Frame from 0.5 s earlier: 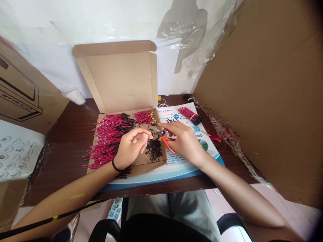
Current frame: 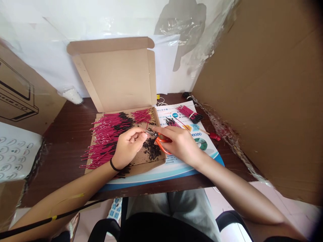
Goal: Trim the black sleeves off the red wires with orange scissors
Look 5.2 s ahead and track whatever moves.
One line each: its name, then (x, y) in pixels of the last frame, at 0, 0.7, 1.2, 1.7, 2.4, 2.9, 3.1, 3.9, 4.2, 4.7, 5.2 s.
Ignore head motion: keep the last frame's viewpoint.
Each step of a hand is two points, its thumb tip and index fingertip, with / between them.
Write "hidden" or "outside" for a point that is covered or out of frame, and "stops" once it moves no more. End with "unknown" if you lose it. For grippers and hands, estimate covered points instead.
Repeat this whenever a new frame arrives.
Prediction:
orange-handled scissors: (159, 138) (160, 141) (161, 140) (160, 146) (176, 127) (172, 128) (172, 128) (163, 138) (160, 141) stops
red wire with black sleeve: (147, 134) (149, 137) (146, 142) (152, 140) (177, 127) hidden hidden hidden hidden hidden hidden
red wire with black sleeve: hidden hidden hidden hidden hidden (129, 137) (128, 135) (148, 133) (147, 134) (149, 136) (150, 137)
right hand: (158, 139)/(152, 128) (158, 139)/(155, 132) (160, 137)/(154, 129) (152, 149)/(147, 133) (182, 123)/(176, 116) (176, 125)/(170, 119) (174, 126)/(169, 120) (160, 136)/(155, 126) (158, 139)/(156, 131) (157, 141)/(155, 132) (157, 143)/(154, 135)

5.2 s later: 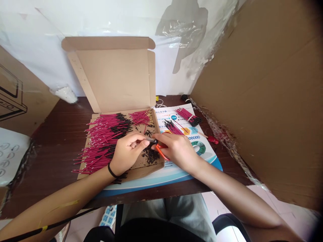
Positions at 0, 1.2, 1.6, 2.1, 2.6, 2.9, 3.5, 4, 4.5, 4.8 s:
orange-handled scissors: (158, 146) (159, 143) (159, 143) (158, 145) (159, 144) (159, 145) (158, 146) (159, 146) (165, 141) (162, 146)
right hand: (155, 146)/(153, 138) (157, 142)/(155, 135) (156, 142)/(153, 135) (156, 144)/(153, 137) (157, 141)/(154, 134) (157, 143)/(154, 136) (156, 144)/(154, 137) (158, 144)/(155, 138) (157, 139)/(154, 130) (151, 149)/(148, 137)

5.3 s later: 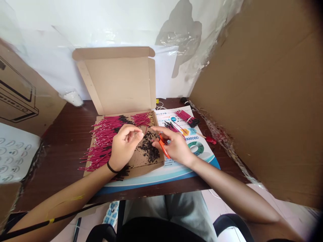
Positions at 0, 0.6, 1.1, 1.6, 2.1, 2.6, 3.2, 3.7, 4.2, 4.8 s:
orange-handled scissors: (162, 144) (161, 144) (159, 137) (158, 137) (161, 135) (160, 140) (162, 137) (159, 141) (158, 143) (158, 144)
red wire with black sleeve: (140, 133) (151, 140) hidden hidden hidden hidden hidden hidden hidden hidden
red wire with black sleeve: hidden hidden hidden hidden (144, 129) (140, 126) (143, 133) (146, 136) (148, 138) (149, 140)
left hand: (142, 132)/(140, 135) (152, 141)/(154, 139) (147, 128)/(144, 131) (140, 138)/(135, 146) (150, 133)/(144, 136) (144, 128)/(147, 124) (144, 131)/(146, 133) (147, 135)/(147, 140) (147, 137)/(149, 141) (148, 138)/(150, 143)
right hand: (153, 144)/(150, 128) (151, 146)/(148, 131) (160, 134)/(152, 127) (161, 134)/(155, 125) (162, 135)/(156, 128) (160, 138)/(153, 131) (157, 136)/(156, 129) (158, 139)/(153, 129) (157, 140)/(152, 132) (156, 142)/(153, 139)

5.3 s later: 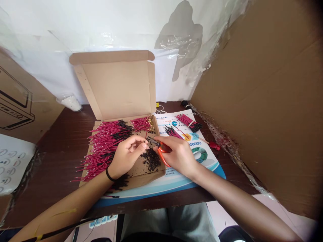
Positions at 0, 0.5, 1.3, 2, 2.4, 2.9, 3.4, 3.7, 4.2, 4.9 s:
right hand: (157, 148)/(153, 139) (156, 149)/(152, 143) (159, 148)/(157, 145) (155, 150)/(153, 141) (154, 152)/(152, 142) (155, 151)/(153, 142) (157, 148)/(155, 142) (156, 149)/(153, 141) (158, 146)/(156, 139) (151, 154)/(149, 136)

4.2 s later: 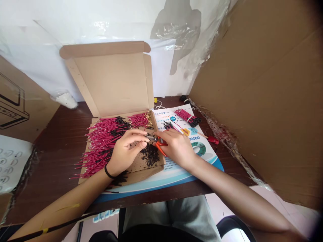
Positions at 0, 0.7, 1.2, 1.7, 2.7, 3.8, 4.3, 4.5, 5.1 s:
orange-handled scissors: (158, 144) (159, 147) (162, 148) (176, 134) (170, 132) (167, 135) (167, 135) (167, 136) (162, 141)
red wire with black sleeve: (147, 138) (147, 144) (154, 141) (167, 131) hidden hidden hidden hidden hidden
red wire with black sleeve: (111, 192) (111, 192) (111, 192) (111, 192) hidden (115, 174) (124, 152) (139, 136) (148, 138)
left hand: (146, 141)/(148, 141) (147, 142)/(139, 142) (127, 128)/(135, 128) (135, 134)/(140, 143) unknown
right hand: (157, 142)/(154, 135) (150, 150)/(147, 132) (151, 151)/(147, 135) (163, 135)/(162, 128) (170, 132)/(170, 131) (167, 133)/(168, 133) (167, 134)/(167, 133) (167, 134)/(166, 132) (158, 139)/(156, 132)

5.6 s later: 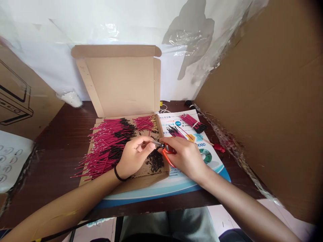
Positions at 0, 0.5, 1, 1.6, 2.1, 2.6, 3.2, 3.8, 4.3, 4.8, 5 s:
left hand: (155, 144)/(155, 144) (157, 145)/(155, 147) (155, 142)/(155, 145) (155, 144)/(155, 149) (155, 144)/(157, 148) (154, 144)/(155, 151) (155, 143)/(157, 148) (155, 145)/(157, 152) (154, 144)/(156, 148) (155, 145)/(158, 151) (155, 147)/(158, 153)
right hand: (163, 148)/(160, 141) (162, 149)/(160, 142) (163, 144)/(162, 137) (162, 148)/(160, 142) (162, 147)/(161, 140) (161, 149)/(159, 144) (161, 147)/(161, 139) (164, 148)/(163, 147) (162, 149)/(160, 142) (162, 151)/(161, 144) (163, 150)/(162, 145)

